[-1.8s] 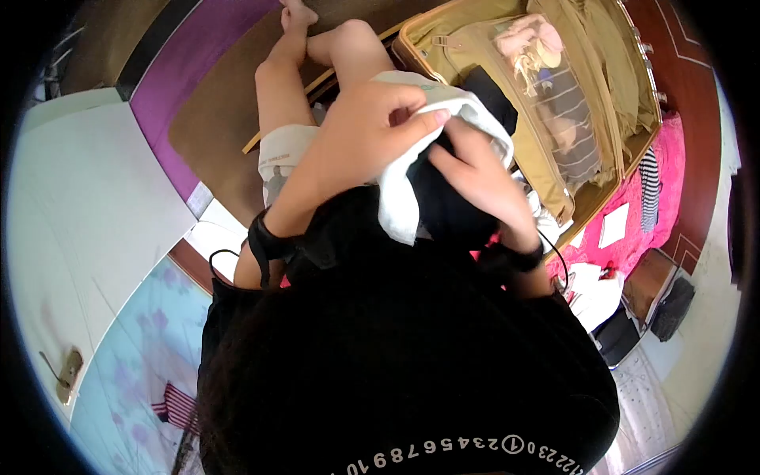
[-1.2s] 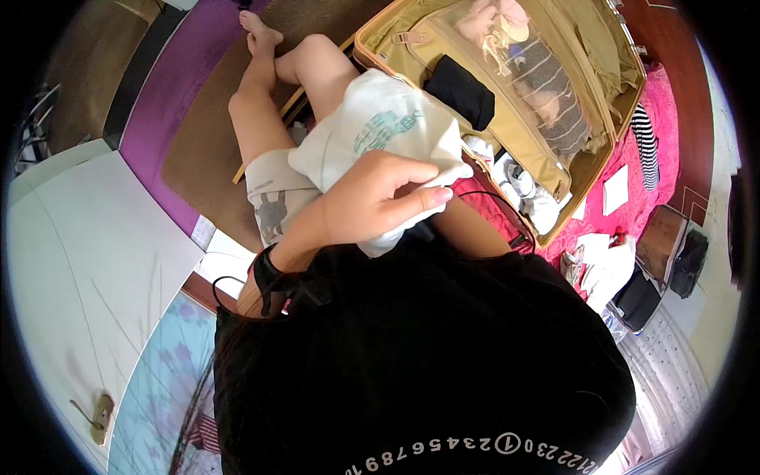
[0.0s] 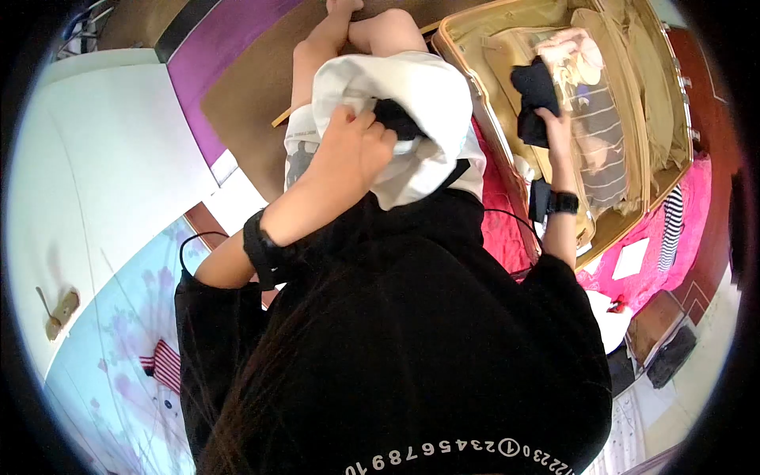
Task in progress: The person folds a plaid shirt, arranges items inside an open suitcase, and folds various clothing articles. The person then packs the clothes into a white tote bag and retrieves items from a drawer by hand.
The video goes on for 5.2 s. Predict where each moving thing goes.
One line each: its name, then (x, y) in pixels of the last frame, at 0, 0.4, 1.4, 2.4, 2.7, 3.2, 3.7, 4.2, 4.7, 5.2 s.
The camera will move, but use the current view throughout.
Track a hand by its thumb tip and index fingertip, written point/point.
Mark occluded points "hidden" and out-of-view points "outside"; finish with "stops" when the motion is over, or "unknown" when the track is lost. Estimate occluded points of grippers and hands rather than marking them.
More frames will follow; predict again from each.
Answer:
white tote bag with teal print: (398, 119) (425, 131) (415, 143) (417, 95) (428, 122) (456, 111) (446, 140) (455, 150) (464, 146) (438, 128)
folded black garment: (536, 102) (580, 135) (566, 132) (362, 161) (432, 152) (473, 129) (462, 179) (465, 178) stops
peach underwear: (445, 116) (445, 116) (445, 116) hidden hidden hidden hidden (490, 160) (605, 166) (611, 101)
left hand: (376, 154)/(377, 147) (423, 184)/(412, 170) (274, 254)/(336, 223) (224, 456)/(247, 456) (263, 461)/(295, 464) (368, 320)/(431, 260) (455, 170)/(435, 141) (450, 101)/(432, 97) (530, 156)/(541, 112) (551, 33)/(566, 45)
right hand: (540, 107)/(543, 100) (570, 177)/(533, 122) (574, 134)/(561, 124) (396, 176)/(363, 129) (460, 163)/(461, 158) (469, 157)/(461, 134) (471, 167)/(471, 153) (484, 173)/(483, 160) (673, 187)/(667, 145) (714, 165)/(709, 136)

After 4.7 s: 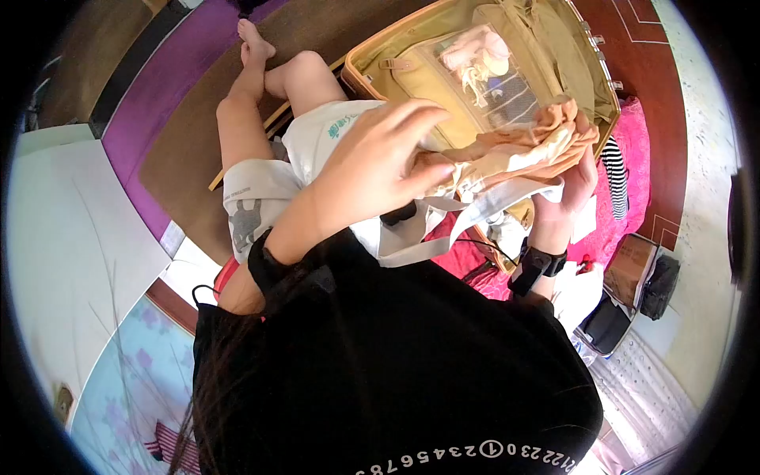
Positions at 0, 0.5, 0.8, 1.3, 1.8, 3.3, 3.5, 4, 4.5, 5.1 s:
white tote bag with teal print: (374, 178) (358, 165) stops
peach underwear: (517, 152) (504, 95) (480, 45) outside (459, 41) (459, 43) (449, 44) (460, 69) (463, 51) (417, 82)
left hand: (442, 166)/(443, 124) (434, 52)/(451, 57) outside (510, 76)/(540, 12) (447, 132)/(456, 97) (371, 74)/(329, 50) (355, 75)/(312, 56) (353, 89)/(339, 93) (313, 69)/(321, 80) (400, 75)/(405, 68)
right hand: (592, 145)/(577, 110) (629, 109)/(617, 86) (640, 63)/(625, 42) (563, 64)/(512, 33) (564, 58)/(545, 26) (575, 58)/(573, 42) (573, 66)/(567, 53) (580, 66)/(573, 55) (588, 67)/(584, 58) (423, 139)/(419, 67)

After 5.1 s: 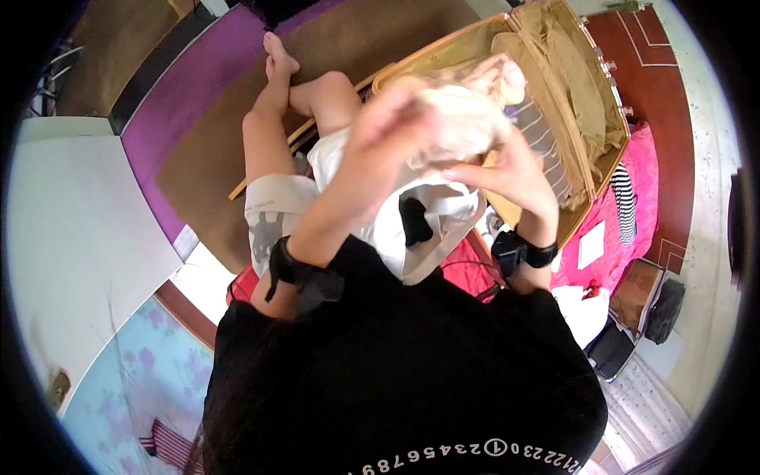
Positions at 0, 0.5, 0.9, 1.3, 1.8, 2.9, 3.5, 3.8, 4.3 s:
white tote bag with teal print: (398, 208) (398, 208) (412, 194) (399, 195) (369, 178) (376, 198) (377, 193) (361, 183) (351, 188)
peach underwear: (454, 122) (598, 131) (392, 196) hidden hidden (409, 243) hidden hidden hidden
left hand: (438, 114)/(442, 107) (402, 195)/(419, 159) (390, 154)/(380, 144) (405, 165)/(387, 154) (330, 109)/(326, 104) (308, 173)/(311, 166) (353, 171)/(351, 171) (407, 197)/(402, 195) (352, 155)/(352, 151)
right hand: (450, 169)/(450, 103) (622, 146)/(613, 124) (386, 217)/(378, 191) (376, 180)/(377, 160) (372, 193)/(373, 185) (446, 261)/(447, 244) (352, 217)/(346, 198) (348, 190)/(342, 180) (350, 197)/(341, 173)

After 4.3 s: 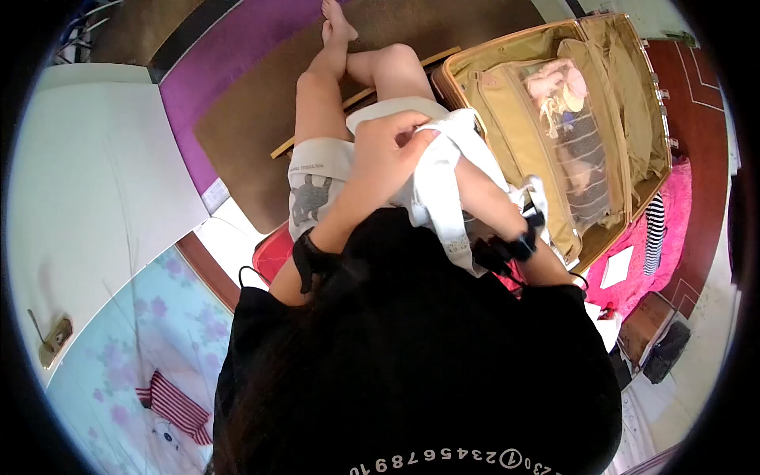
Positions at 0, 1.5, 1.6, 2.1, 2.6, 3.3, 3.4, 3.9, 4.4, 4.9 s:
white tote bag with teal print: (433, 166) (445, 164) (443, 161) (424, 152) (452, 168) (439, 186) (442, 174) (451, 167) (467, 157) (520, 169)
left hand: (427, 132)/(426, 127) (470, 175)/(460, 173) (447, 161)/(437, 159) (374, 96)/(375, 96) (382, 121)/(387, 79) (421, 96)/(416, 76) (421, 112)/(411, 105) (426, 140)/(437, 110) (351, 166)/(338, 132) (301, 422)/(375, 293)
right hand: (418, 174)/(410, 148) (432, 190)/(429, 176) (420, 168)/(413, 159) (478, 181)/(477, 153) (534, 242)/(540, 232) (495, 242)/(468, 205) (484, 220)/(465, 194) (396, 273)/(393, 261) (532, 209)/(529, 185) (554, 206)/(563, 197)

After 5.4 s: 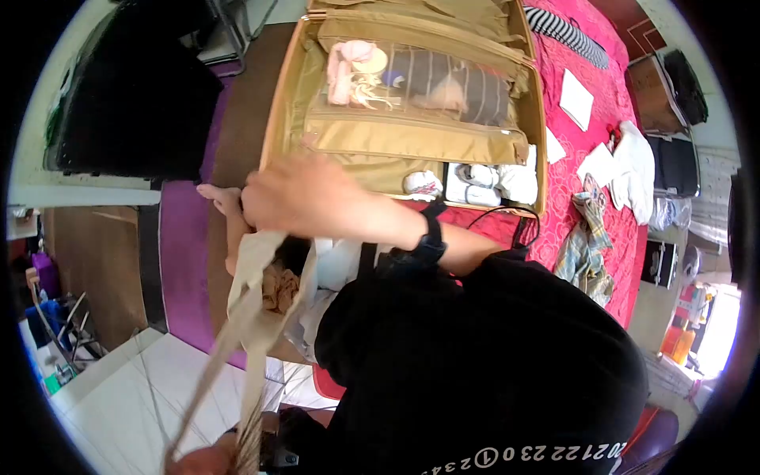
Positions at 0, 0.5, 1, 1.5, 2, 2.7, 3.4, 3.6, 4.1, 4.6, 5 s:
white tote bag with teal print: (271, 279) (292, 264) (310, 254) (297, 272) (301, 274) (251, 328) (268, 282) (282, 241) (299, 247) (281, 226) (296, 219)
left hand: (212, 424)/(189, 379) (232, 283)/(227, 268) (340, 281)/(330, 261) (316, 318)/(304, 303) (333, 296)/(309, 277) (243, 358)/(236, 338) (251, 293)/(263, 280) (266, 257)/(270, 253) (307, 255)/(316, 253) (261, 238)/(265, 240) (270, 211)/(288, 215)
right hand: (260, 214)/(268, 186) (371, 278)/(386, 257) (335, 275)/(326, 270) (295, 280)/(277, 263) (313, 242)/(295, 230) (282, 318)/(264, 280) (255, 253)/(262, 261) (277, 224)/(281, 230) (261, 231)/(272, 236) (289, 223)/(292, 216) (305, 201)/(303, 207)

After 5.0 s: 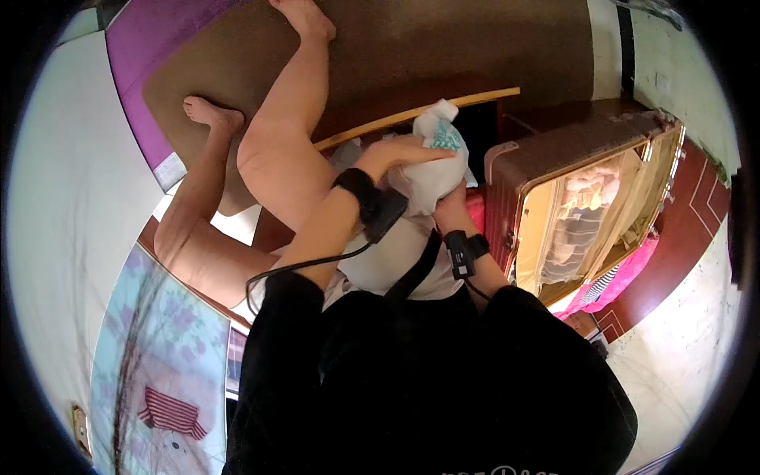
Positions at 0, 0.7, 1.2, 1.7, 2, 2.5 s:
white tote bag with teal print: (433, 164) (465, 137) (465, 137) hidden hidden hidden
wooden drawer: (410, 145) (410, 145) (423, 146) (438, 174) hidden hidden
left hand: (454, 155)/(430, 145) (442, 139)/(440, 126) (406, 128)/(394, 116) (448, 162)/(441, 159) (535, 187)/(532, 168) (623, 371)/(627, 356)
right hand: (457, 165)/(442, 153) (409, 141)/(425, 121) (408, 178)/(404, 169) (514, 294)/(523, 273) (537, 310)/(543, 304) (462, 362)/(465, 370)

